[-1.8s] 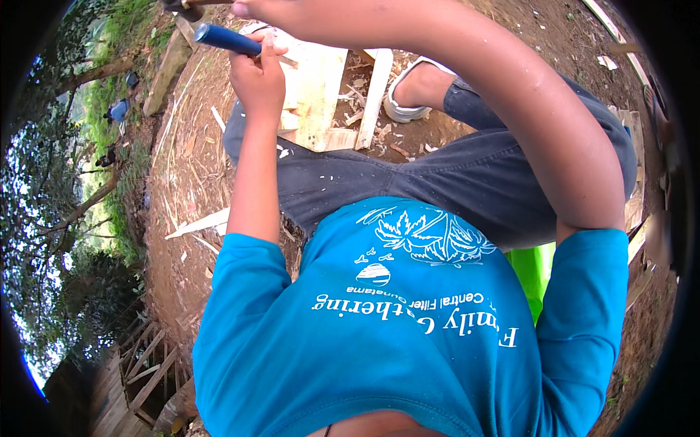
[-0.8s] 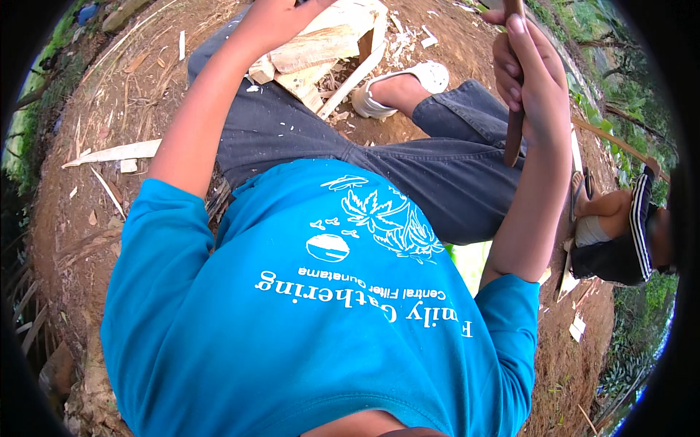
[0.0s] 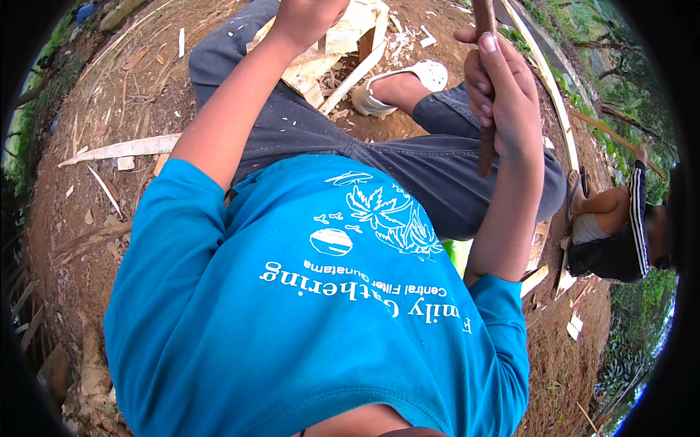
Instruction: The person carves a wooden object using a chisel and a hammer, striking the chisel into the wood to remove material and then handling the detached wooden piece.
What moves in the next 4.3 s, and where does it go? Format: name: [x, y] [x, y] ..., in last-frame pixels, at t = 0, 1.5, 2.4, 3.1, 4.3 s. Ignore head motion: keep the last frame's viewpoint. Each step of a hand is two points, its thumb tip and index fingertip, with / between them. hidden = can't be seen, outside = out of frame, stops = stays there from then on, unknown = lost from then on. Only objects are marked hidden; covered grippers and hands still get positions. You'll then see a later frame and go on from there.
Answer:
blue-handled chisel: [322, 42] outside [319, 42] [335, 43] [326, 37]
wooden-handled hammer: [487, 60] [525, 86] [499, 60] [517, 73] [540, 75]
right hand: [490, 38]/[458, 34] outside outside outside outside

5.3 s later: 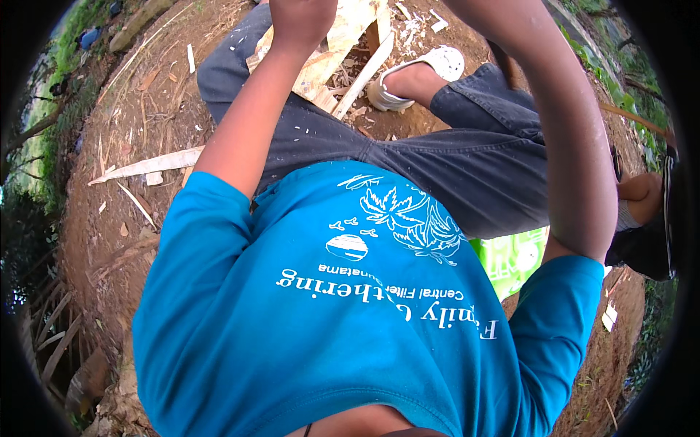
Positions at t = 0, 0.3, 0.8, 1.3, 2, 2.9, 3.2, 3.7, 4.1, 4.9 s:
blue-handled chisel: [324, 44] [297, 7] [283, 4] [291, 5] [277, 4] outside outside outside [271, 1] outside
wooden-handled hammer: [502, 60] [498, 66] [509, 67] [518, 66] [525, 74] hidden hidden hidden hidden hidden

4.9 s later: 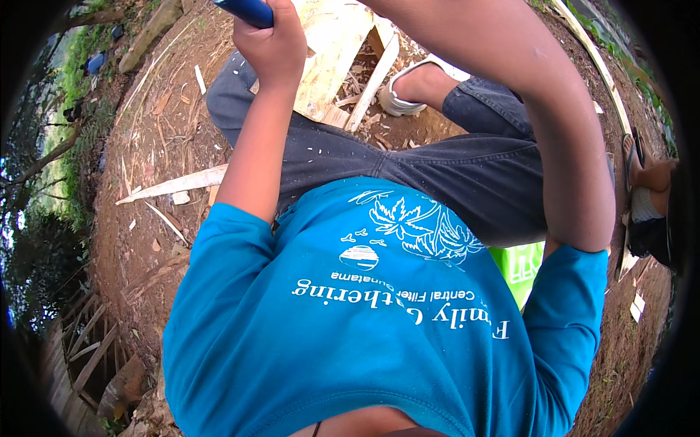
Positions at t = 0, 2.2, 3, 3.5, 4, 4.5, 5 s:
blue-handled chisel: [262, 19] [585, 60] [573, 63] [511, 54] [486, 58] [379, 11] outside
wooden-handled hammer: hidden [556, 57] [544, 57] [489, 54] [471, 58] [399, 33] [458, 9]
pale carved wooden workpiece: [332, 63] [332, 63] [332, 63] [321, 53] [323, 46] [330, 54] [330, 54]
right hand: outside/[374, 0] [549, 12]/[549, 19] [530, 15]/[533, 24] [458, 32]/[471, 34] [437, 51]/[452, 44] [350, 42]/[348, 16] outside

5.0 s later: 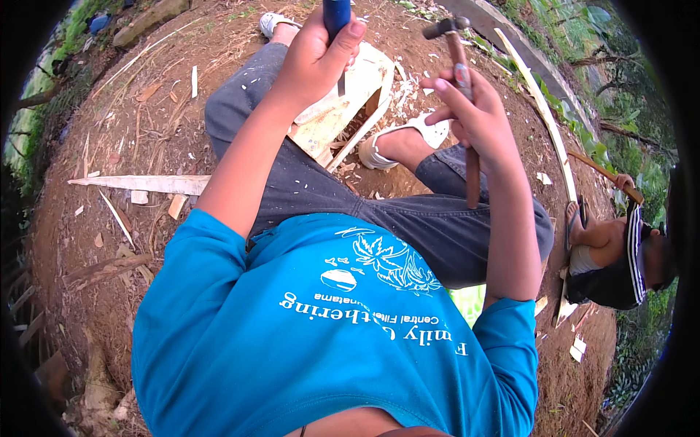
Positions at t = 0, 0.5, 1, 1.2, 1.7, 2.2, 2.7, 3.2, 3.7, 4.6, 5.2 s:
blue-handled chisel: [338, 28] [358, 45] [312, 51] [299, 49] [292, 42] [301, 39] [308, 40] [303, 38] stops
wooden-handled hammer: [466, 98] [476, 134] [468, 142] [464, 142] [456, 141] [468, 70] [440, 25] [448, 31] [490, 113] [487, 112] [486, 105]
left hand: [356, 23]/[349, 33] [384, 47]/[368, 50] [334, 42]/[325, 52] [319, 37]/[312, 49] [310, 22]/[306, 32] [321, 21]/[308, 32] [337, 26]/[323, 38] [328, 23]/[318, 38] [320, 14]/[310, 26] stops
right hand: [435, 79]/[439, 76] [467, 115]/[455, 117] [461, 124]/[444, 122] [457, 125]/[440, 121] [449, 123]/[430, 116] [462, 66]/[450, 25] outside outside outside outside outside

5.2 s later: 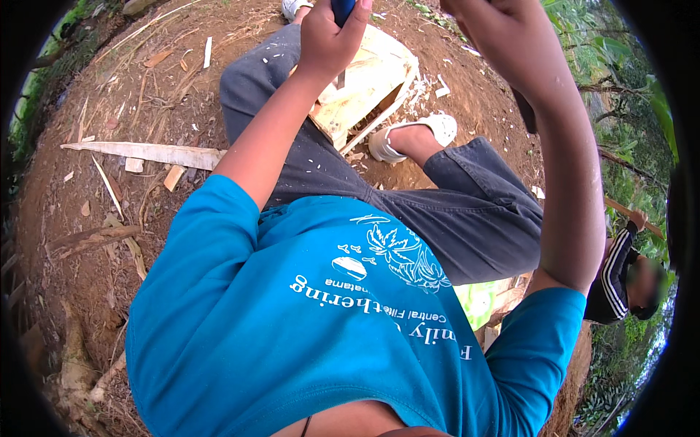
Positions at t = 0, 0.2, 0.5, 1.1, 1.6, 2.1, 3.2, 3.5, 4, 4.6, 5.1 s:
blue-handled chisel: [341, 19] [335, 19] [334, 21] [342, 23] [349, 24] [348, 31] [329, 26] [336, 29] [322, 31] [319, 26] [322, 25]
wooden-handled hammer: [525, 111] [522, 102] [514, 98] [532, 132] [528, 136] [537, 140] [516, 144] [510, 139] [508, 145] [516, 146] [510, 128]
left hand: [367, 1]/[353, 11] [362, 1]/[350, 12] outside/[351, 12] [365, 2]/[351, 14] [376, 3]/[361, 18] [367, 9]/[357, 20] [354, 7]/[347, 6] [360, 11]/[350, 7] [351, 13]/[342, 14] [345, 5]/[341, 6] [344, 8]/[337, 10]
right hand: outside outside outside [438, 13]/outside [450, 7]/outside [469, 17]/outside [439, 15]/outside [440, 16]/outside [448, 28]/outside [429, 7]/outside outside

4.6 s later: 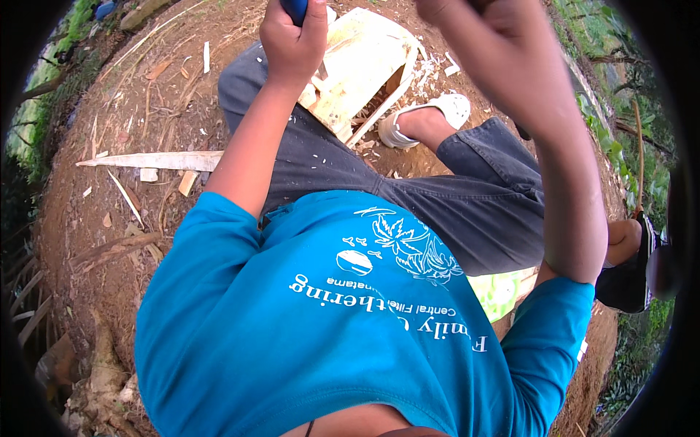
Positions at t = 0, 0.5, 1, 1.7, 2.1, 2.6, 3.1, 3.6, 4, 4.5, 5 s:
wooden-handled hammer: [523, 131] [513, 110] [499, 98] [514, 130] [510, 122] [502, 109] [493, 115] [519, 132] [403, 13] [404, 14] [458, 26]
left hand: outside outside outside outside/[300, 9] outside/[305, 1] outside/[302, 0] [305, 2]/[303, 3] outside/[301, 8] [309, 1]/[303, 6] [308, 3]/[303, 6] [312, 6]/[305, 28]

